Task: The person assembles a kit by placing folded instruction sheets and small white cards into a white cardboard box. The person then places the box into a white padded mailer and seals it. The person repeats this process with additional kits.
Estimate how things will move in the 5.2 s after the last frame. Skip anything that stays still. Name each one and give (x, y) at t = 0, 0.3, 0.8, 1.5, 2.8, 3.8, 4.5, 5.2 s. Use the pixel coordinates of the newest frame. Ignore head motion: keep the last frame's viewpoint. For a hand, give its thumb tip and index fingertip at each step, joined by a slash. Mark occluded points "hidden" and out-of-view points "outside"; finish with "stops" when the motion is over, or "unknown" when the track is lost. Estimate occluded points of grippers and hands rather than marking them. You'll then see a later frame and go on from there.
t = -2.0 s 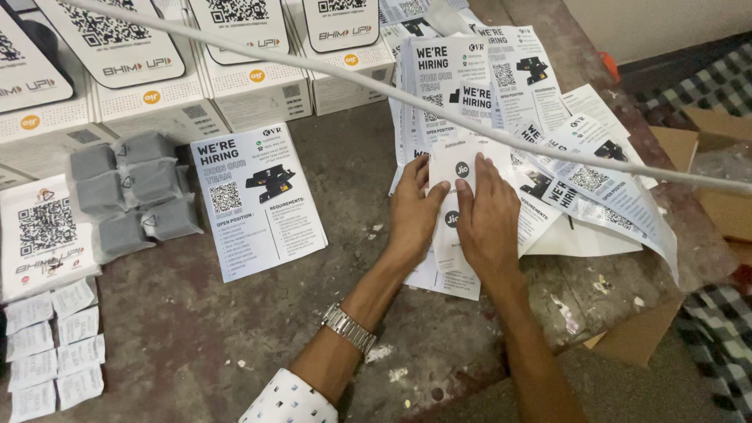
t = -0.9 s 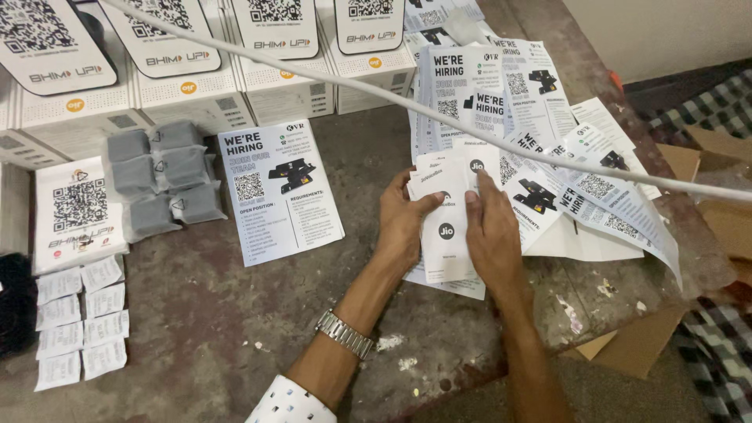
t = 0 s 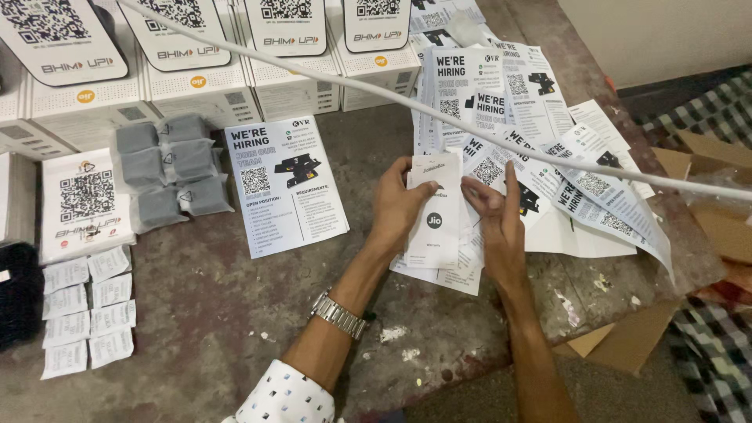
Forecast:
stack of white Jio warranty cards: (435, 213) (429, 202) (405, 206) (406, 218) (413, 224) (383, 196) (225, 178) (269, 176)
left hand: (433, 186)/(424, 168) (422, 173)/(411, 160) (392, 175)/(380, 153) (380, 217)/(387, 176) (390, 211)/(401, 189) (356, 183)/(334, 146) (218, 183)/(248, 179) (231, 194)/(245, 189)
right hand: (496, 195)/(510, 164) (504, 191)/(505, 170) (411, 211)/(426, 181) (412, 233)/(411, 185) (429, 227)/(427, 198) (399, 208)/(410, 180) (257, 203)/(262, 188) (290, 177)/(300, 157)

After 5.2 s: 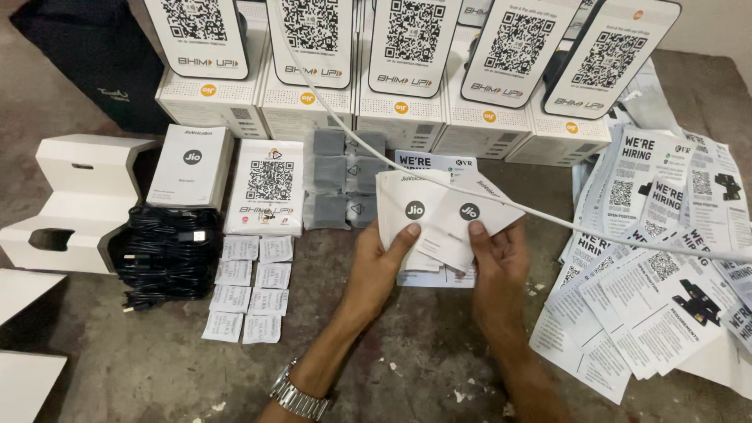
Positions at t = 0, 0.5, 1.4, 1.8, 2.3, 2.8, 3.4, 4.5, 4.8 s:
stack of white Jio warranty cards: (452, 219) (441, 226) (446, 231) (473, 225) (474, 225) (456, 233) (467, 231) (463, 232) (458, 238)
stack of white JioVoiceBox instruction leaflets with QR picture: hidden (388, 209) (383, 210) (390, 211) (387, 211) (379, 213) (384, 226) (376, 339) (382, 350)
left hand: (416, 227)/(420, 222) (412, 236)/(406, 217) (410, 230)/(405, 216) (406, 230)/(404, 214) (396, 218)/(404, 209) (405, 229)/(404, 216) (410, 241)/(410, 228) (381, 319)/(363, 272) (414, 271)/(394, 238)
right hand: (476, 227)/(484, 208) (445, 240)/(443, 225) (442, 248)/(442, 234) (468, 233)/(462, 228) (472, 236)/(469, 223) (455, 247)/(447, 247) (466, 242)/(464, 228) (467, 240)/(468, 224) (463, 247)/(461, 235)

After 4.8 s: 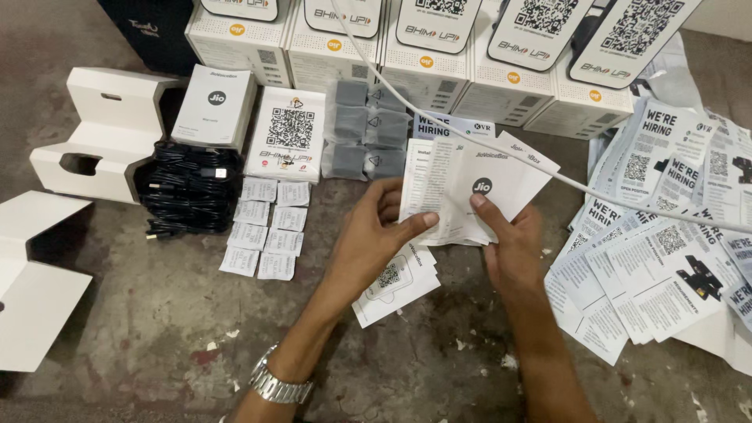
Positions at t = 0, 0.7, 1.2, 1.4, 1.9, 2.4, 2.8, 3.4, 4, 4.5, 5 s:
stack of white Jio warranty cards: (474, 190) (458, 190) (454, 185) (486, 185) (458, 198) (476, 194) (498, 186) (479, 193) (426, 229) (418, 241) (396, 226)
left hand: (429, 216)/(410, 187) (461, 238)/(444, 202) (390, 180)/(386, 177) (383, 174)/(372, 168) (431, 203)/(413, 178) (439, 228)/(437, 186) (430, 227)/(429, 180) (411, 195)/(419, 179) (405, 229)/(394, 192) (400, 242)/(419, 218) (382, 220)/(392, 196)
right hand: (477, 202)/(475, 191) (467, 209)/(460, 193) (478, 198)/(473, 188) (491, 196)/(481, 180) (472, 205)/(459, 191) (490, 199)/(478, 182) (517, 190)/(507, 173) (486, 197)/(481, 185) (408, 250)/(429, 213) (415, 264)/(440, 201) (403, 239)/(405, 218)

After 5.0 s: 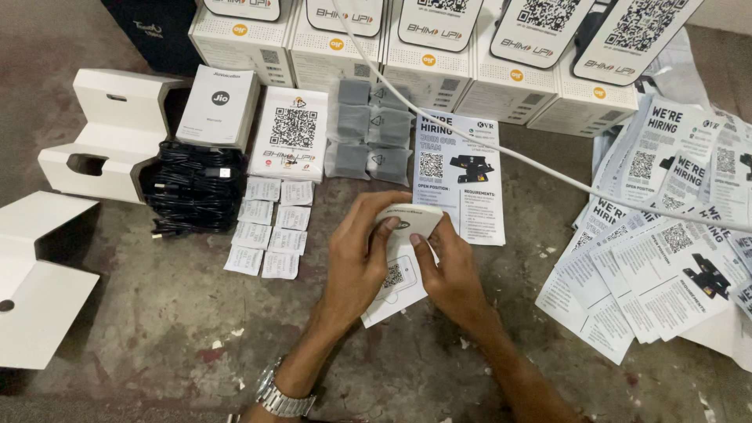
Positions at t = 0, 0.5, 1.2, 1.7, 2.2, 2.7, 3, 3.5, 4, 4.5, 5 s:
stack of white Jio warranty cards: (408, 223) (346, 183) (235, 88) (204, 82) (207, 83) (209, 87) (204, 81) (215, 88) stops
stack of white JioVoiceBox instruction leaflets with QR picture: (396, 280) (396, 280) (396, 280) (396, 280) (396, 280) (396, 280) (396, 280) (396, 280) (388, 269) (397, 271) (407, 200)
left hand: (396, 216)/(407, 192) (330, 158)/(333, 126) (150, 55)/(174, 76) (141, 28)/(195, 71) (154, 32)/(200, 77) (164, 34)/(182, 52) (160, 32)/(179, 57) (182, 23)/(188, 33) (367, 196)/(371, 191) (380, 263)/(378, 226) (387, 196)/(380, 186)
right hand: (414, 236)/(417, 215) (375, 217)/(375, 176) (249, 107)/(267, 80) (219, 112)/(227, 75) (226, 123)/(245, 86) (213, 106)/(230, 66) (205, 99)/(229, 54) (263, 132)/(285, 68) (397, 277)/(393, 213) (407, 283)/(414, 221) (442, 194)/(455, 168)

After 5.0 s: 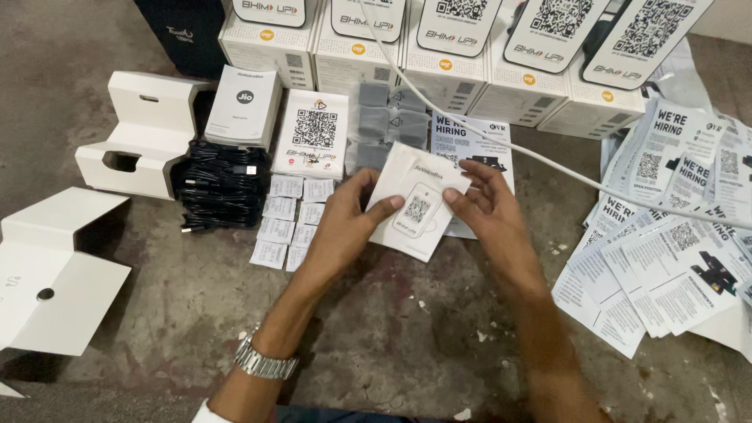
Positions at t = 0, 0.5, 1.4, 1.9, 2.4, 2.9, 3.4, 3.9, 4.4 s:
stack of white JioVoiceBox instruction leaflets with QR picture: (417, 204) (418, 178) (421, 175) (415, 183) (422, 188) (418, 194) (423, 201) (389, 181) (299, 116)
left hand: (400, 200)/(393, 191) (393, 177)/(409, 176) (368, 168)/(388, 169) (383, 180)/(394, 180) (391, 181)/(400, 183) (400, 195)/(401, 162) (399, 198)/(406, 174) (365, 166)/(362, 154) (180, 31)/(205, 41)
right hand: (452, 198)/(463, 174) (429, 185)/(432, 166) (463, 183)/(464, 170) (450, 190)/(452, 175) (435, 192)/(436, 180) (411, 210)/(428, 179) (418, 210)/(420, 189) (406, 207)/(406, 188) (320, 141)/(323, 119)

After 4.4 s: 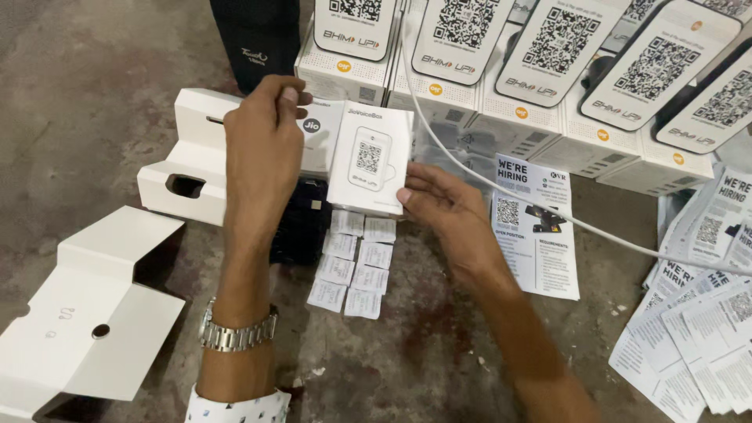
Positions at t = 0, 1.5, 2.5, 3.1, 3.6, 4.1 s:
stack of white JioVoiceBox instruction leaflets with QR picture: (370, 159) (319, 140) (310, 143) (288, 138) stops
bunch of We're Hiring flyers: (693, 343) (693, 343) (693, 343) (693, 343) (656, 338) (652, 335)
left hand: (291, 81)/(304, 87) (282, 80)/(297, 101) (291, 89)/(294, 111) (560, 220)/(557, 198) (681, 336)/(671, 302) (687, 324)/(662, 304)
right hand: (404, 195)/(402, 169) (325, 146)/(349, 116) (362, 149)/(379, 121) (577, 286)/(574, 261) (739, 346)/(751, 329) (733, 360)/(719, 343)

